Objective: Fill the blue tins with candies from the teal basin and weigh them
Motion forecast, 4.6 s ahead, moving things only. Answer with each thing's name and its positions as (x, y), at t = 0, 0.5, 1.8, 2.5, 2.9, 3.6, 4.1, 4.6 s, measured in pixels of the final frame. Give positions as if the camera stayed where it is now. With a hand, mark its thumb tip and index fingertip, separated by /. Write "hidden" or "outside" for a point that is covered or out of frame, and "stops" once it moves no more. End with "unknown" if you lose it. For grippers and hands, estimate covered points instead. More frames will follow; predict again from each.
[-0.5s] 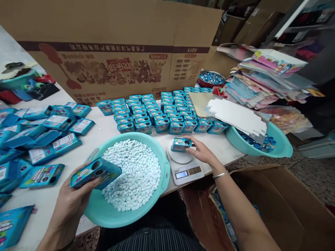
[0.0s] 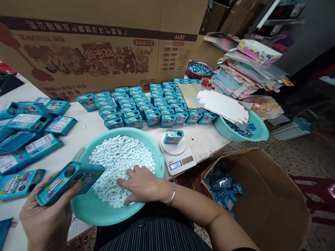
blue candy tin: (173, 137) (173, 137) (161, 132) (120, 145) (139, 133) (177, 138) stops
blue candy tin: (72, 183) hidden (69, 203) (69, 203) (69, 203) hidden hidden hidden
right hand: (122, 203)/(118, 181) (126, 178)/(122, 178) (168, 137)/(164, 124) (126, 137)/(125, 139) (177, 128)/(180, 126) (218, 149)/(221, 146) (211, 138)/(213, 138) (204, 126)/(205, 125)

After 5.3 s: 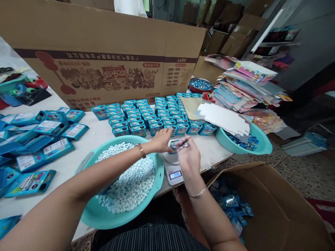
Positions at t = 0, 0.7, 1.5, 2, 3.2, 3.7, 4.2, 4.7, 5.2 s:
blue candy tin: (175, 145) (180, 138) (143, 151) (177, 144) stops
left hand: (172, 152)/(175, 130) (176, 144)/(179, 136) (134, 152)/(140, 149) (177, 146)/(176, 139) (170, 150)/(169, 131) (173, 152)/(172, 133) (173, 152)/(172, 135) (175, 152)/(174, 135) (176, 153)/(175, 136)
right hand: (187, 137)/(186, 141) (196, 136)/(194, 135) (149, 143)/(149, 143) (206, 142)/(208, 139) (196, 132)/(200, 130) (189, 131)/(190, 128) (193, 131)/(196, 128) (200, 132)/(202, 130) (190, 133)/(191, 129)

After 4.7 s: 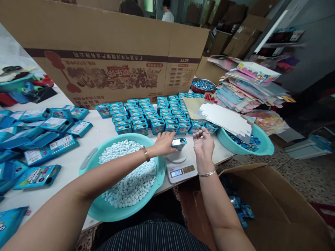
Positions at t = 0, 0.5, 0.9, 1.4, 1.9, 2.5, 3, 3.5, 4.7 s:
blue candy tin: (178, 144) (178, 144) (180, 144) (180, 143) (138, 113) (99, 116) (100, 116) (103, 112) (104, 116)
blue candy tin: hidden hidden hidden hidden (103, 178) (103, 178) (103, 178) hidden (177, 143)
left hand: (177, 151)/(176, 134) (178, 151)/(177, 135) (179, 151)/(178, 136) (181, 151)/(180, 140) (139, 118)/(139, 111) (100, 121)/(102, 116) (99, 120)/(101, 113) (103, 117)/(104, 106) (174, 146)/(177, 139)
right hand: (201, 131)/(204, 129) (192, 131)/(193, 128) (209, 130)/(210, 127) (212, 136)/(212, 132) (183, 121)/(181, 122) (106, 108)/(106, 113) (102, 110)/(105, 114) (90, 134)/(86, 136) (132, 174)/(128, 169)

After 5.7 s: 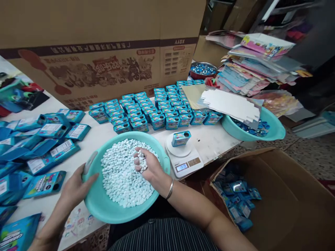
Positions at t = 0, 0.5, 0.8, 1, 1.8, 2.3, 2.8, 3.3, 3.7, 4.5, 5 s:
blue candy tin: (181, 139) (181, 139) (181, 139) (181, 139) (177, 140) (151, 147) (138, 152) (145, 149) (142, 149) stops
teal basin of white candies: (126, 176) (103, 183) (79, 190) stops
white digital scale: (184, 154) (184, 154) (184, 154) (184, 154) (177, 157) (151, 166) (149, 170) stops
handful of white candies: (141, 161) (118, 168) (111, 163) (190, 134) (189, 138) (164, 142) (171, 133) (166, 130) (168, 130) (162, 130) (154, 132)
right hand: (139, 151)/(137, 150) (122, 155)/(115, 160) (110, 144)/(111, 154) (190, 117)/(189, 128) (190, 126)/(190, 134) (165, 130)/(164, 138) (176, 121)/(172, 128) (171, 117)/(166, 123) (172, 118)/(168, 124) (165, 114)/(161, 123) (157, 115)/(154, 125)

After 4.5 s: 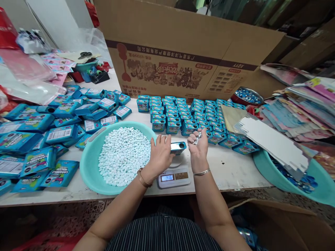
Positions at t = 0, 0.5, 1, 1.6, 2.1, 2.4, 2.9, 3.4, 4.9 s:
blue candy tin: (177, 148) (177, 148) (177, 148) (177, 148) (177, 148) (177, 148) (177, 148) (179, 147) (164, 114)
handful of white candies: (197, 138) (191, 137) (195, 137) (198, 136) (192, 138) (198, 137) (203, 136) (192, 137) (219, 143)
left hand: (172, 154)/(171, 136) (183, 152)/(181, 140) (182, 152)/(180, 140) (180, 154)/(178, 137) (182, 154)/(180, 140) (181, 154)/(179, 139) (180, 154)/(179, 139) (180, 154)/(180, 140) (164, 120)/(165, 112)
right hand: (207, 125)/(200, 132) (201, 123)/(194, 130) (204, 124)/(198, 131) (208, 125)/(201, 132) (203, 125)/(195, 132) (205, 127)/(200, 133) (211, 128)/(206, 134) (203, 125)/(195, 133) (226, 133)/(222, 140)

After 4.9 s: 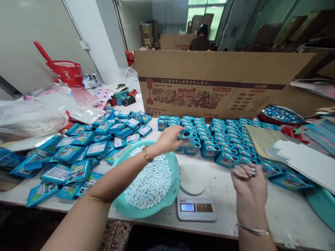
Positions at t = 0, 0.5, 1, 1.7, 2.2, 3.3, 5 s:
blue candy tin: (185, 136) (162, 126) (161, 128) stops
blue candy tin: hidden hidden (135, 125) (119, 118) (120, 151) (132, 167) (132, 171)
blue candy tin: hidden (139, 115) (139, 115) (139, 115) (136, 115) (131, 157) (132, 162)
handful of white candies: (250, 172) (236, 165) (224, 160) hidden hidden hidden hidden
left hand: (185, 141)/(185, 134) (159, 129)/(162, 121) (135, 130)/(137, 124) (117, 119)/(117, 112) (118, 153)/(119, 145) (129, 173)/(133, 165) (132, 174)/(131, 157)

